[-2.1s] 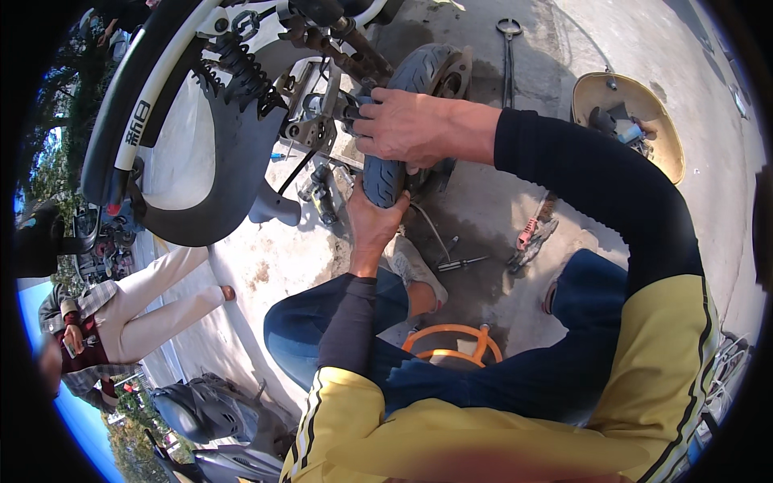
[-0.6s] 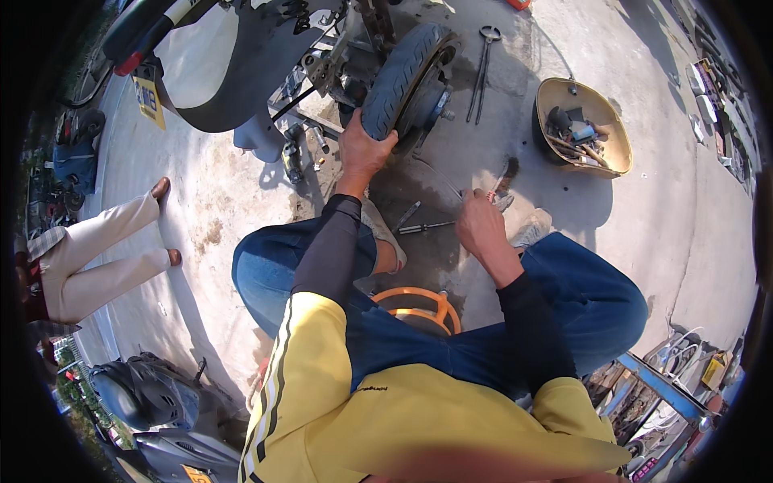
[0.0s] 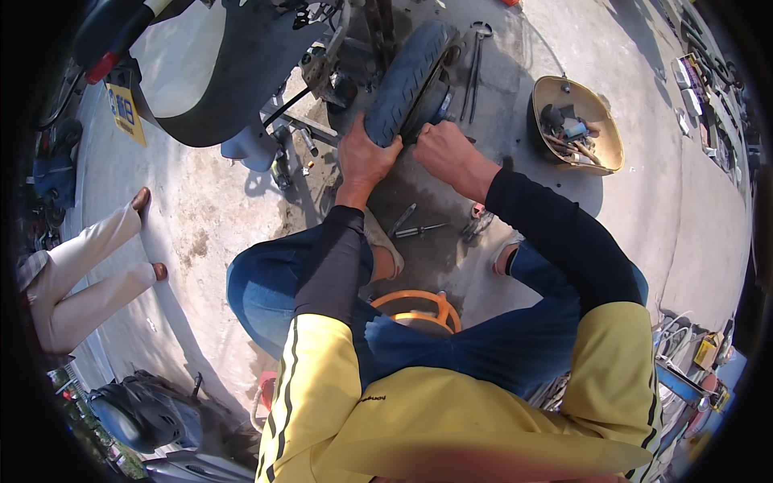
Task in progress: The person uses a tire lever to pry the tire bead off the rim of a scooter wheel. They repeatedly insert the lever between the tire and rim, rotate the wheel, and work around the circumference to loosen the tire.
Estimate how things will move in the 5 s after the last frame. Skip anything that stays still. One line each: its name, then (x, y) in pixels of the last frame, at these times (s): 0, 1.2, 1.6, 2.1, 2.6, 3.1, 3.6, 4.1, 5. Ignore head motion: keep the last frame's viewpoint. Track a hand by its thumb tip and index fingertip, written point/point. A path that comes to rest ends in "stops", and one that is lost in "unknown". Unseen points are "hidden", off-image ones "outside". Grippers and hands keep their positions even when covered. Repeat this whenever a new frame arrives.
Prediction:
scooter wheel with black tire: (413, 87) (415, 99) (423, 95) (419, 98) (420, 86) (398, 87) (398, 89) (402, 85) (406, 89)
curved metal tire lever: (412, 144) hidden hidden hidden (418, 209) (381, 190) (388, 182) (436, 180) (419, 145)
left hand: (397, 136)/(366, 112) (406, 165)/(372, 138) (419, 159)/(389, 134) (419, 158)/(387, 134) (411, 143)/(376, 113) (385, 140)/(354, 117) (385, 141)/(359, 118) (389, 137)/(360, 117) (393, 143)/(361, 121)
right hand: (437, 157)/(438, 158) (413, 206)/(416, 199) (438, 207)/(438, 196) (459, 215)/(444, 203) (411, 231)/(415, 234) (378, 216)/(387, 224) (385, 184)/(383, 192) (444, 201)/(449, 199) (444, 154)/(446, 153)

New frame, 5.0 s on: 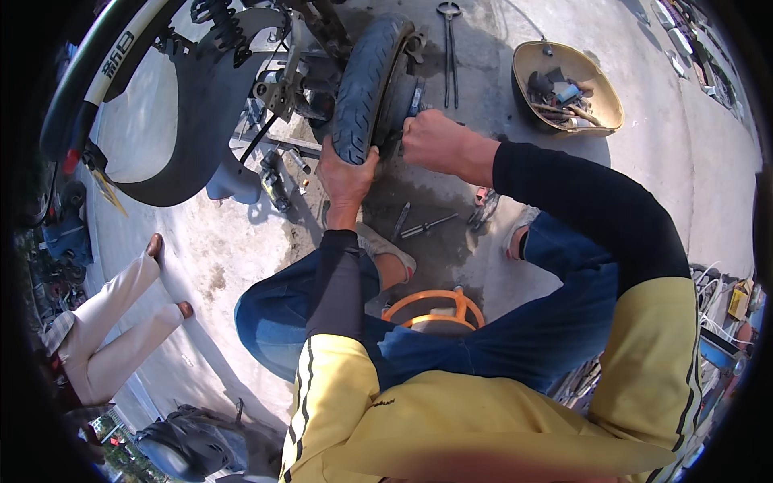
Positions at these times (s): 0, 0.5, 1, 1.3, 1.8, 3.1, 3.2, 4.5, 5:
curved metal tire lever: (400, 145) (405, 169) (408, 187) (384, 196) (377, 178) (394, 182) stops
left hand: (375, 147)/(339, 132) (374, 147)/(339, 133) (369, 151)/(337, 136) (371, 148)/(338, 134) (361, 155)/(326, 133) (379, 159)/(346, 145) (378, 160)/(345, 146) (371, 107)/(334, 90) (376, 137)/(315, 110)
right hand: (430, 148)/(431, 147) (413, 148)/(413, 149) (426, 199)/(431, 208) (398, 211)/(397, 214) (385, 204)/(398, 204) (372, 117)/(353, 112) (372, 117)/(352, 112) (376, 85)/(346, 58) (425, 105)/(431, 86)

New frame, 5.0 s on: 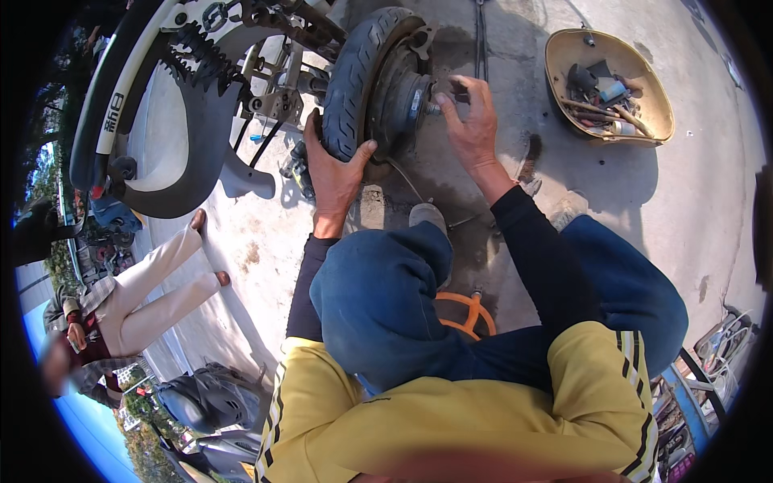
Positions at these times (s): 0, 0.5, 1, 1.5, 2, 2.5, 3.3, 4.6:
curved metal tire lever: (409, 182) (407, 172) (405, 183) (411, 192) (432, 176) (450, 153) (396, 136) (404, 142)
left hand: (375, 142)/(317, 115) (376, 166)/(347, 144) (374, 150)/(348, 127) (376, 144)/(348, 122) (381, 150)/(349, 126) stops
right hand: (433, 106)/(440, 84) (412, 184)/(420, 180) (406, 192)/(414, 201) (421, 214)/(433, 223) (448, 193)/(458, 192) (459, 164)/(453, 144) (427, 120)/(430, 120) (404, 163)/(403, 162)

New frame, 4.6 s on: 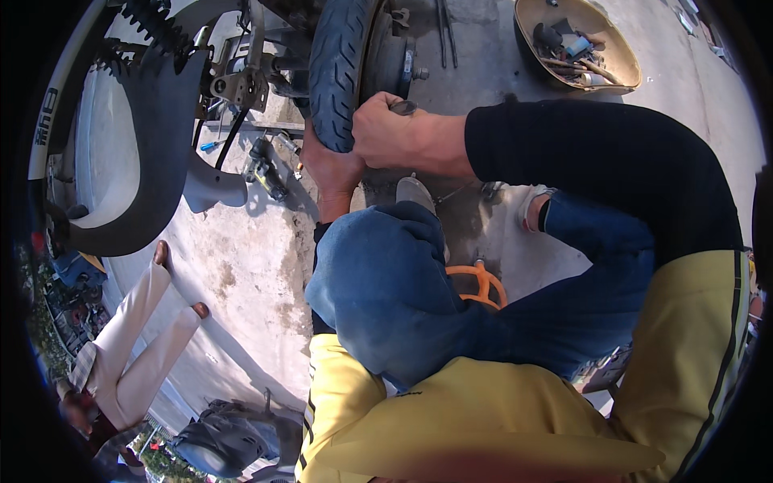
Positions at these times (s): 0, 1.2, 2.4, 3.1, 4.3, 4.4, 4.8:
scooter wheel with black tire: (355, 66) (340, 82) (366, 70) (363, 63) (348, 77) (347, 80) (342, 79)
curved metal tire lever: (399, 109) (385, 166) stops
left hand: (369, 128)/(325, 109) (356, 127)/(319, 109) (368, 125)/(328, 117) (366, 122)/(317, 106) (369, 38)/(320, 29) stops
right hand: (394, 135)/(392, 134) (403, 183)/(401, 189) (357, 98)/(318, 92) (364, 84)/(308, 70) outside outside outside

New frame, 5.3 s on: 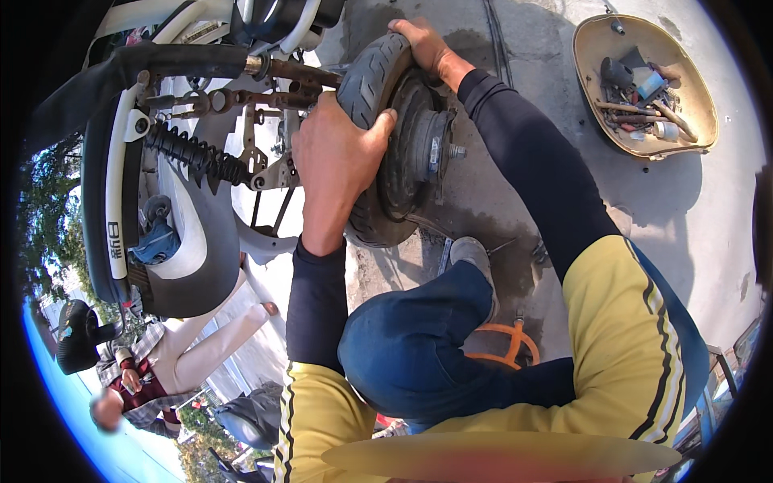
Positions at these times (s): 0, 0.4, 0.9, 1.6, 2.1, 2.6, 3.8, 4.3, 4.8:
scooter wheel with black tire: (389, 135) (392, 155) (392, 169) (391, 159) (394, 161) (394, 161) (394, 161) (388, 166) (388, 175)
straight metal tire lever: (444, 255) (444, 255) (444, 255) (444, 255) (444, 260) (451, 255) (496, 239) (469, 172) (430, 192)
left hand: (389, 116)/(336, 110) (389, 148)/(321, 110) (390, 159)/(331, 123) (377, 165)/(333, 127) (442, 277)/(432, 271) (450, 277)/(445, 272) (476, 262)/(463, 252) (395, 246)/(353, 217) (399, 228)/(351, 199)
right hand: (388, 24)/(382, 33) (496, 173)/(498, 165) (502, 244)/(500, 239) (497, 243)/(495, 235) (530, 227)/(531, 221) (509, 221)/(509, 206) (535, 227)/(536, 214) (497, 159)/(490, 147) (465, 183)/(465, 180)

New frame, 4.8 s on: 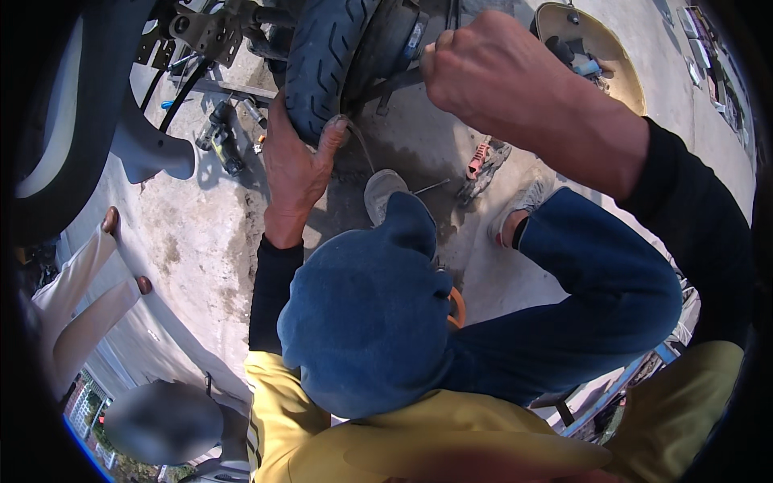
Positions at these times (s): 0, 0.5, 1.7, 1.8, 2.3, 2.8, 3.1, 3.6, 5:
scooter wheel with black tire: (348, 58) (351, 61) (332, 77) (325, 81) (332, 53) (352, 40) (359, 18) (363, 21) (356, 25)
straight metal tire lever: (401, 81) (410, 83) hidden hidden hidden hidden hidden (402, 84) (405, 123)
left hand: (349, 121)/(283, 87) (349, 124)/(284, 89) (350, 107)/(298, 78) (347, 109)/(295, 79) (345, 106)/(296, 78) (345, 103)/(298, 76) (349, 99)/(303, 73) (342, 107)/(296, 82) (331, 99)/(292, 84)
right hand: (457, 71)/(458, 69) (475, 84)/(470, 68) (375, 93)/(374, 88) (370, 95)/(371, 90) (395, 70)/(401, 62) (416, 52)/(420, 55) (420, 39)/(427, 41) (443, 92)/(444, 86) (437, 135)/(450, 133)

